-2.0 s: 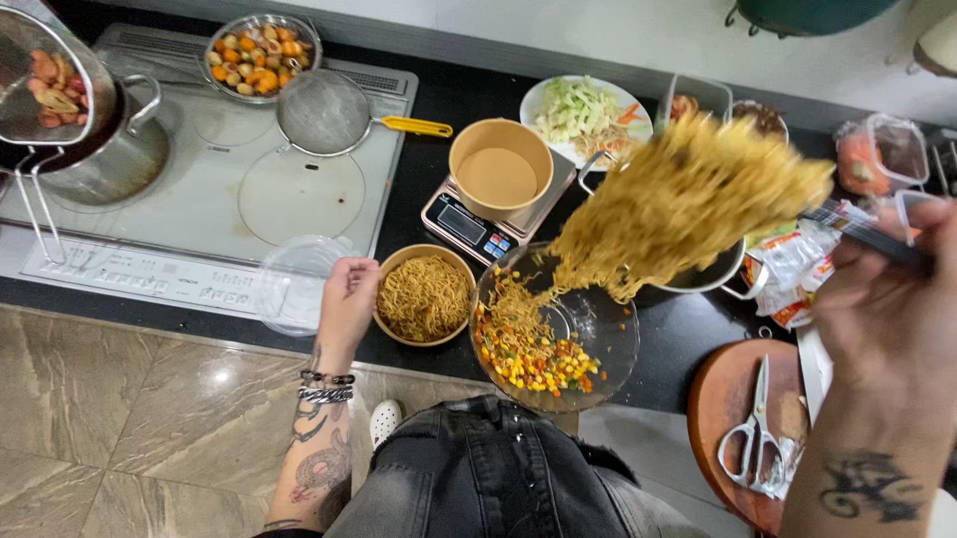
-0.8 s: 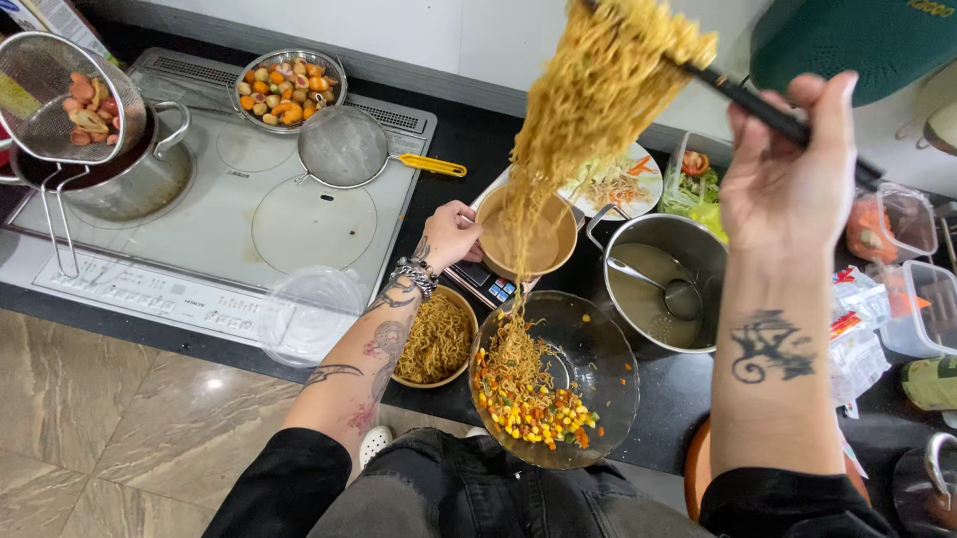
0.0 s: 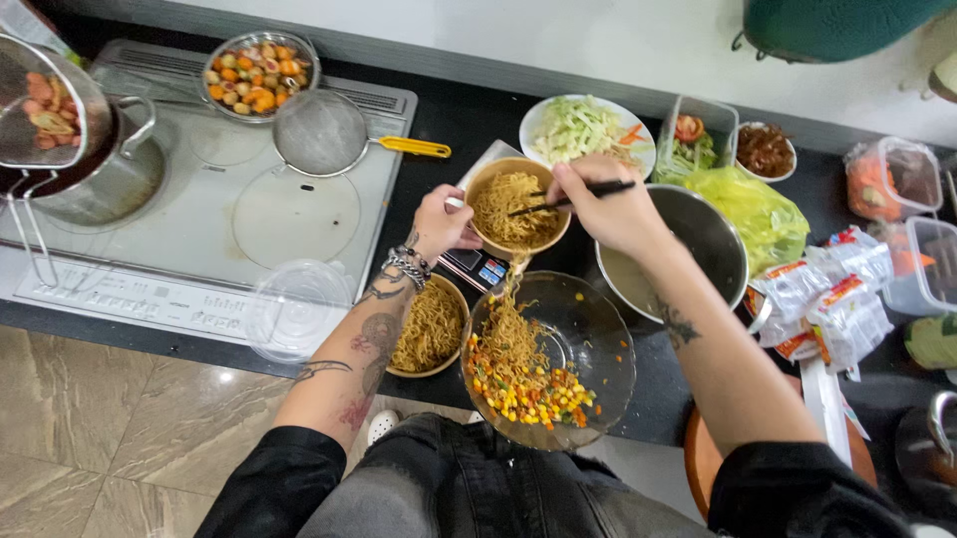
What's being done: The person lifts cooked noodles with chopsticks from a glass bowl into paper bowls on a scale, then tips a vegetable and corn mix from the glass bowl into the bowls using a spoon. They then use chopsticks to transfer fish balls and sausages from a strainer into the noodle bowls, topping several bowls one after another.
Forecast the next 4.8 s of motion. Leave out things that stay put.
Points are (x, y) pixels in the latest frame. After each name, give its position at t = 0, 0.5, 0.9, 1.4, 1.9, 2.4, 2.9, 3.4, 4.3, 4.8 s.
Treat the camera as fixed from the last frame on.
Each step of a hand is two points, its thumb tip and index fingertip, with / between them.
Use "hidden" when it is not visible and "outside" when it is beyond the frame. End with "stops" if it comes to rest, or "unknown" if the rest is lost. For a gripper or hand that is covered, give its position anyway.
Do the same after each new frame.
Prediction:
pair of black chopsticks: (576, 196) (663, 283) (580, 289) (645, 236) (634, 149) (707, 205) (604, 250) (605, 219) (572, 395) (600, 400)
brown paper bowl: (517, 208) (512, 203) (511, 202) (514, 201) (515, 201) (511, 193) stops
left hand: (474, 205)/(473, 191) (468, 200)/(467, 183) (466, 195)/(466, 180) (469, 195)/(470, 180) (474, 195)/(473, 182) (470, 196)/(464, 182) (464, 191)/(460, 177) (464, 197)/(458, 188) (470, 380)/(457, 390) (533, 409)/(517, 382)
right hand: (571, 179)/(568, 204) (676, 232)/(644, 267) (634, 265)/(604, 286) (729, 201)/(691, 225) (699, 104)/(641, 139) (722, 160)/(673, 200) (656, 215)/(619, 244) (665, 191)/(623, 220) (592, 380)/(582, 390) (619, 385)/(589, 397)

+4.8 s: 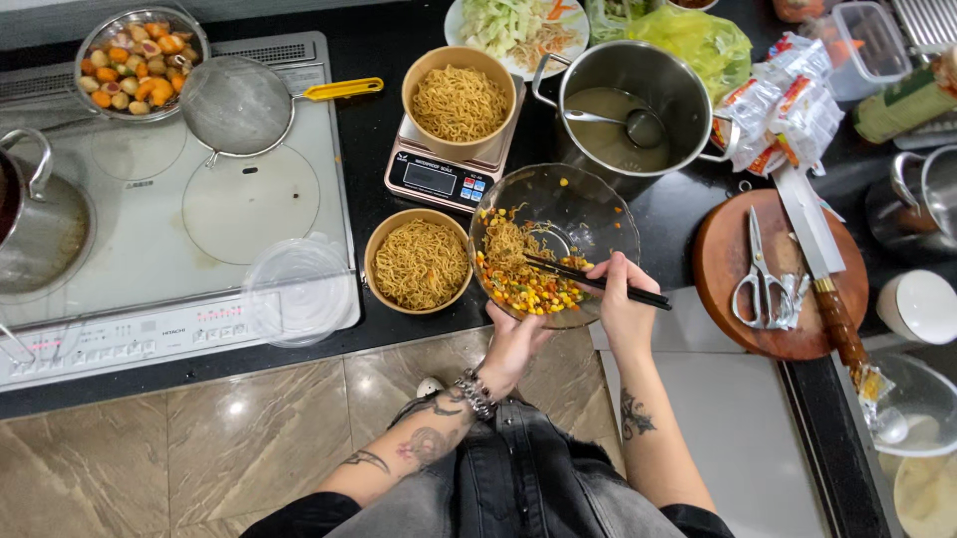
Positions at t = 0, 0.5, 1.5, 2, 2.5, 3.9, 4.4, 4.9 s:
clear glass bowl: (555, 245) (577, 272) (411, 131) (354, 66) (371, 31) outside outside outside
pair of black chopsticks: (598, 281) (667, 313) (521, 155) (543, 86) (502, 57) (554, 89) (575, 111) (599, 91)
left hand: (541, 309)/(519, 291) (517, 330)/(508, 291) (329, 176)/(378, 145) (242, 60)/(303, 35) (282, 26)/outside (322, 24)/outside (310, 2)/outside (309, 3)/outside
right hand: (611, 262)/(588, 281) (728, 295)/(684, 312) (565, 116)/(516, 143) (560, 28)/(516, 90) (496, 17)/(497, 50) (567, 63)/(554, 90) (593, 73)/(580, 108) (623, 53)/(593, 83)

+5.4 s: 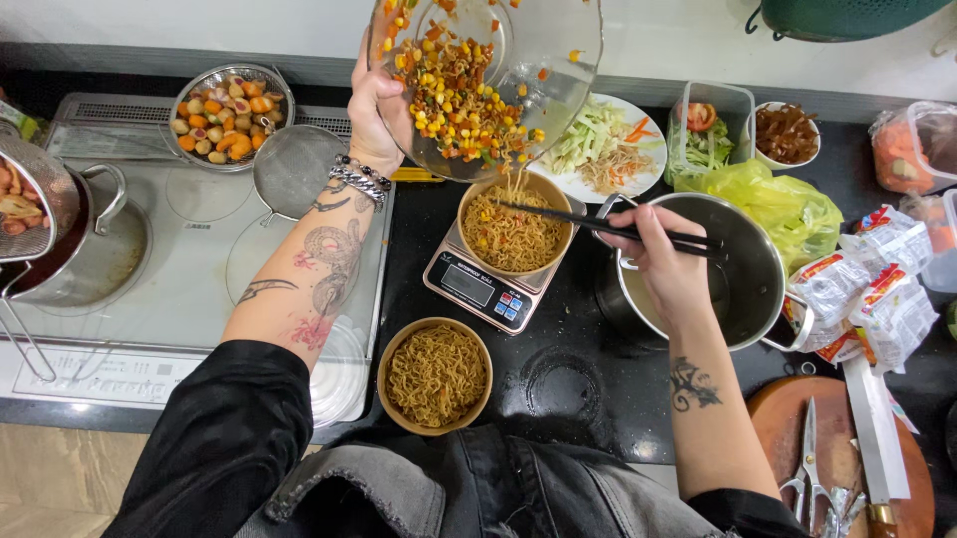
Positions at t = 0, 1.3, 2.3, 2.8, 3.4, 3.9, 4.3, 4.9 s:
clear glass bowl: (484, 72) (478, 87) (470, 32) (467, 44) (395, 87) (375, 103) (405, 114) (517, 102)
pair of black chopsticks: (610, 227) (623, 209) (610, 263) (647, 249) (619, 230) (624, 212) (639, 225) (610, 219)
left hand: (390, 80)/outside (383, 79)/(401, 27) (372, 22)/outside (365, 56)/(380, 3) (306, 136)/(332, 82) (288, 153)/(313, 97) (318, 157)/(340, 102) (430, 135)/(435, 66)
right hand: (639, 205)/(615, 217) (653, 190)/(625, 210) (604, 245)/(601, 259) (635, 213)/(619, 237) (607, 200)/(598, 215) (616, 188)/(606, 200) (656, 193)/(637, 211) (606, 244)/(602, 232)

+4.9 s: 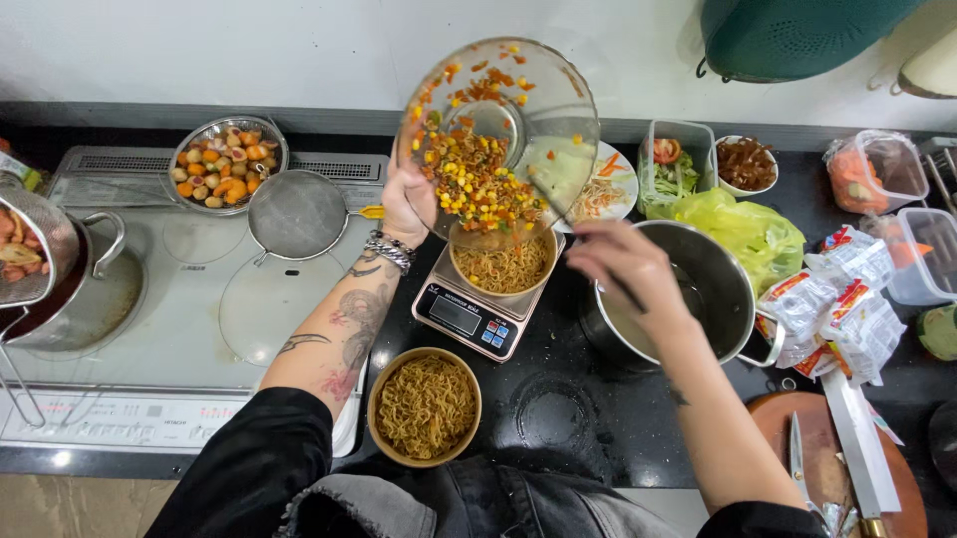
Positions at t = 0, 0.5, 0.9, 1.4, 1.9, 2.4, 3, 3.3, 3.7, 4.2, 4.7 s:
clear glass bowl: (498, 142) (516, 147) (518, 141) (519, 147) (513, 152) (521, 158) (532, 157) (533, 150) (524, 151) (508, 154) (495, 159)
pair of black chopsticks: (589, 247) (564, 252) (565, 245) (594, 255) (602, 272) (593, 297) (586, 292) (588, 325) (568, 318) (521, 326) (531, 319)
left hand: (417, 174)/(420, 112) (433, 176)/(445, 109) (433, 173)/(442, 101) (432, 180)/(440, 108) (425, 191)/(430, 121) (433, 198)/(438, 129) (447, 194)/(455, 123) (445, 190)/(453, 118) (439, 196)/(442, 123) (430, 210)/(419, 132) (419, 217)/(404, 139)
right hand: (587, 271)/(582, 259) (562, 280)/(556, 272) (566, 273)/(560, 263) (585, 283)/(578, 273) (599, 297)/(591, 290) (589, 309)/(579, 307) (587, 315)/(579, 307) (585, 332)/(577, 324) (563, 326)/(553, 323) (509, 344)/(514, 341) (535, 349)/(535, 346)

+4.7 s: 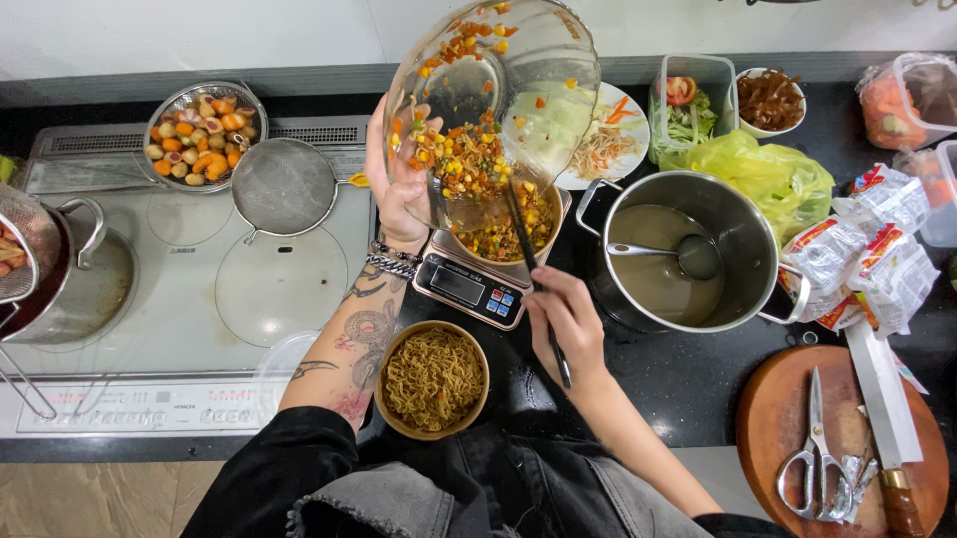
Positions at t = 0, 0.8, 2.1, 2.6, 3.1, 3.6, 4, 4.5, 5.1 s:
clear glass bowl: (492, 112) (447, 101) (413, 269) (447, 307) (487, 314) (422, 266) (393, 240) (393, 261) (329, 263)
pair of black chopsticks: (537, 281) (608, 290) (517, 393) outside outside hidden hidden hidden hidden
left hand: (415, 181)/(392, 95) (372, 164)/(357, 95) (318, 273)/(366, 242) (359, 283)/(414, 264) (410, 318)/(448, 293) (338, 294)/(393, 268) (307, 274)/(349, 244) (299, 318)/(325, 270) (227, 315)/(240, 267)
right hand: (542, 311)/(542, 309) (651, 298)/(620, 302) (516, 393)/(504, 392) outside outside unknown

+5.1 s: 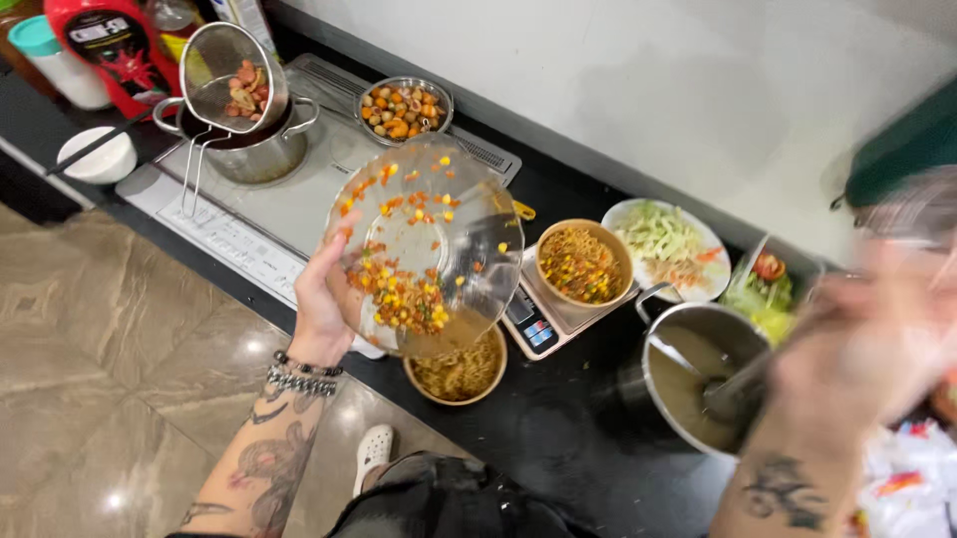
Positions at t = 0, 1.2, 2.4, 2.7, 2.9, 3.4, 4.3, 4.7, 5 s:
clear glass bowl: (423, 247) (433, 235) (464, 239) (502, 251) (523, 287) (534, 310) (545, 300) (533, 301) (527, 328)
metal spoon: (763, 374) (476, 420) (511, 353) (552, 294) (535, 281) (544, 303) (515, 373) (553, 396) (518, 423)
left hand: (335, 237)/(360, 213) (380, 186)/(406, 202) (403, 199)/(413, 202) (414, 211)/(431, 213) (435, 244)/(454, 241) (450, 264)/(470, 256) (451, 263)/(472, 247) (445, 255)/(471, 244) (442, 273)/(469, 262)
right hand: (844, 248)/(947, 220) (454, 477)/(457, 441) (560, 354)/(536, 334) (551, 283)/(548, 268) (528, 292)/(523, 275) (532, 342)/(524, 318) (525, 428)/(523, 396) (547, 442)/(549, 414) (530, 462)/(528, 432)

